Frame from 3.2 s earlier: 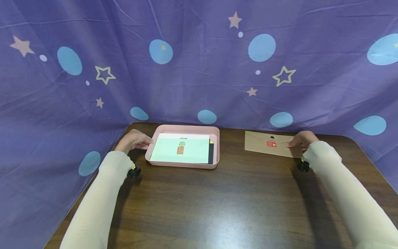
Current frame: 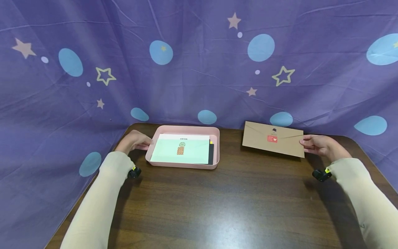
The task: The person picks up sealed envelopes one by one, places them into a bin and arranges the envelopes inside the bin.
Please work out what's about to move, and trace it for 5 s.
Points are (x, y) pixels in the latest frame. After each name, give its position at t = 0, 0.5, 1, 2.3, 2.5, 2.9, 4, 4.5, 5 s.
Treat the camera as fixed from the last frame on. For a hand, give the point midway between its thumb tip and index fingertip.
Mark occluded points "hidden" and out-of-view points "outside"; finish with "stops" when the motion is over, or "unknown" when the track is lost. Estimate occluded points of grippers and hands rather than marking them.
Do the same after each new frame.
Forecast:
brown envelope with red sticker: hidden hidden hidden (245, 126) (240, 126) (233, 128) (216, 128) (212, 132) (209, 133)

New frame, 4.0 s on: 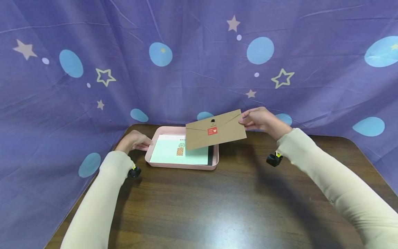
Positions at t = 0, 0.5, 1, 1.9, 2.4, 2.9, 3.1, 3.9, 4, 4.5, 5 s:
brown envelope with red sticker: (215, 130) (211, 134) (208, 134) (205, 136) (203, 138) (199, 139) (197, 139) (190, 141) (189, 141) (185, 141) (182, 142)
right hand: (236, 121) (231, 123) (228, 125) (223, 126) (220, 128) (216, 130) (214, 131) (208, 134) (207, 134) (204, 135) (201, 135)

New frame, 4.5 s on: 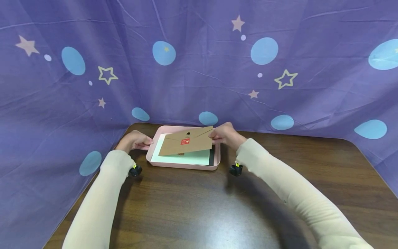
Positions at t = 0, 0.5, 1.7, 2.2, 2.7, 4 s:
brown envelope with red sticker: (187, 141) (184, 141) (180, 143) (180, 145) (181, 147) (181, 149)
right hand: (206, 135) (203, 135) (200, 138) (201, 141) (203, 144) (203, 145)

